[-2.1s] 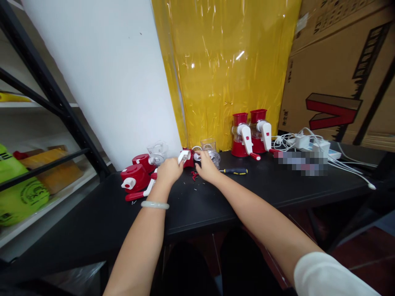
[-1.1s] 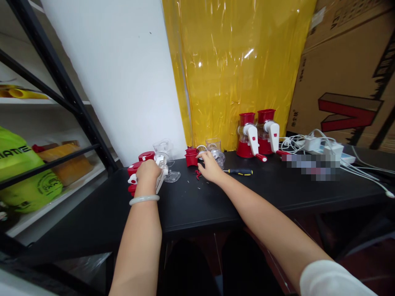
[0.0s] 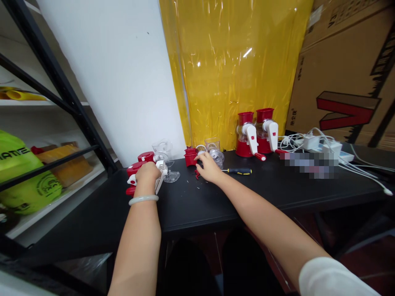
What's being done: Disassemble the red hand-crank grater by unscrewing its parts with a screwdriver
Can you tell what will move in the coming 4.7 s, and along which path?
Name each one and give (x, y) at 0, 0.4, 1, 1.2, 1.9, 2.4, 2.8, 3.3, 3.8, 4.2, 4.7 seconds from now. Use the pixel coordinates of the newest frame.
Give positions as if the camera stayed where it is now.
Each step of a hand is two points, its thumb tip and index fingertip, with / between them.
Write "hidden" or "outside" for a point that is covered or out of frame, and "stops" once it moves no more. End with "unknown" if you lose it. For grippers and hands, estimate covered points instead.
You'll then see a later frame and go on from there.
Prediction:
white crank handle with red grip: (160, 177) (160, 177) (161, 177) (160, 177) (161, 177) (161, 178) (161, 176) (152, 180) stops
left hand: (157, 175)/(154, 171) (157, 174)/(153, 170) (157, 173)/(153, 170) (157, 173)/(154, 170) (158, 173)/(154, 170) (158, 173)/(154, 170) (162, 162)/(153, 164) (177, 152)/(177, 148) (192, 159)/(193, 157) (193, 161)/(195, 159) (194, 161)/(196, 160)
right hand: (198, 165)/(194, 161) (197, 165)/(194, 161) (197, 165)/(194, 161) (197, 165)/(194, 162) (197, 165)/(194, 162) (197, 165)/(193, 162) (197, 165)/(193, 162) (209, 150)/(215, 140) (208, 160)/(221, 143) stops

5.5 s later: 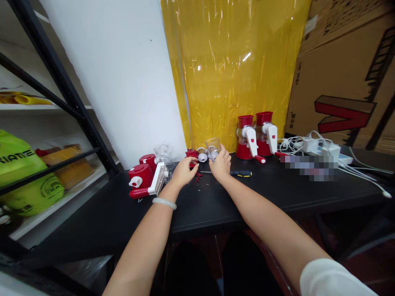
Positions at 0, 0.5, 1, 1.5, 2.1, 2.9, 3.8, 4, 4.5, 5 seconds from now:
clear plastic grater housing: (214, 149) (213, 148) (206, 148) (193, 151) (190, 150) (192, 152) (205, 144) stops
left hand: (198, 165)/(198, 162) (198, 165)/(199, 162) (199, 160)/(200, 158) (200, 158)/(196, 152) (186, 153)/(185, 154) (176, 154)/(192, 152) (170, 162)/(161, 167) (163, 182)/(150, 182) (156, 173)/(152, 172) (161, 172)/(155, 171)
right hand: (212, 160)/(222, 146) (210, 159)/(221, 145) (205, 159)/(214, 143) (199, 166)/(192, 152) (208, 151)/(209, 144) (192, 163)/(198, 155) (206, 149)/(211, 149) stops

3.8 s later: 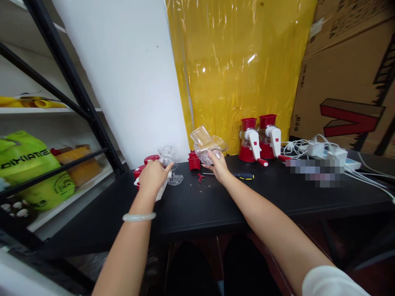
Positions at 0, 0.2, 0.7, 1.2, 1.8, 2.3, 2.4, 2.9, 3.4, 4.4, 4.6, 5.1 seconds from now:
white crank handle with red grip: (159, 186) (159, 177) (160, 177) (163, 177) (163, 179) (158, 178) stops
clear plastic grater housing: (207, 146) (207, 149) (207, 148) (208, 147) (209, 147) (201, 152) (197, 153) (185, 153) (179, 153) (176, 155) stops
black and yellow screwdriver: (236, 176) (236, 176) (236, 176) (236, 176) (236, 176) (236, 176) (236, 176) (236, 176) (231, 173) (225, 163) (225, 163) (226, 158)
left hand: (173, 163)/(165, 168) (166, 182)/(154, 181) (160, 173)/(156, 172) (165, 172)/(159, 171) (171, 162)/(166, 158) (202, 154)/(201, 151) (195, 151)/(197, 153) (175, 150)/(187, 149) (182, 155)/(179, 155) (179, 153)/(171, 157) stops
right hand: (208, 151)/(214, 151) (206, 153)/(213, 153) (207, 153)/(214, 153) (207, 152)/(215, 152) (209, 151)/(214, 151) (206, 153)/(205, 154) (204, 154)/(201, 155) (222, 180)/(226, 173) (232, 179)/(234, 173) (225, 168)/(227, 162) (225, 167)/(227, 163) (225, 162)/(229, 159)

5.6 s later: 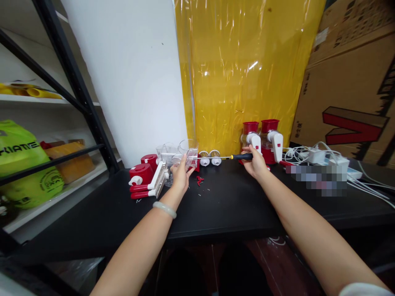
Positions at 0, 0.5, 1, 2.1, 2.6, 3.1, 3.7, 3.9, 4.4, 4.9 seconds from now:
right hand: (250, 143)/(245, 150) (243, 147)/(244, 156) (241, 148)/(245, 157) (240, 152)/(243, 154) (240, 152)/(240, 160) (239, 151)/(240, 155) (249, 146)/(244, 154) (244, 148)/(243, 156) (240, 151)/(244, 153) (244, 147)/(243, 155)

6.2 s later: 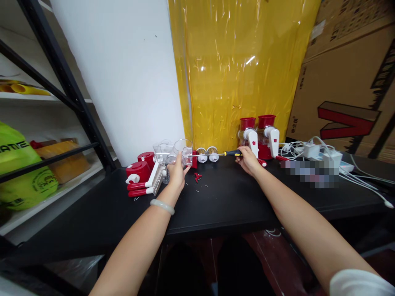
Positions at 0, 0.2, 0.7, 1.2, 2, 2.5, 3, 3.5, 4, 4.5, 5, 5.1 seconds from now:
right hand: (238, 146)/(240, 150) (239, 148)/(241, 149) (242, 144)/(241, 151) (239, 149)/(241, 149) (237, 146)/(240, 151) (245, 143)/(242, 149) (238, 145)/(240, 150) (243, 143)/(241, 150) (238, 147)/(241, 149) (241, 143)/(241, 151) (240, 148)/(242, 149) (240, 149)/(242, 148)

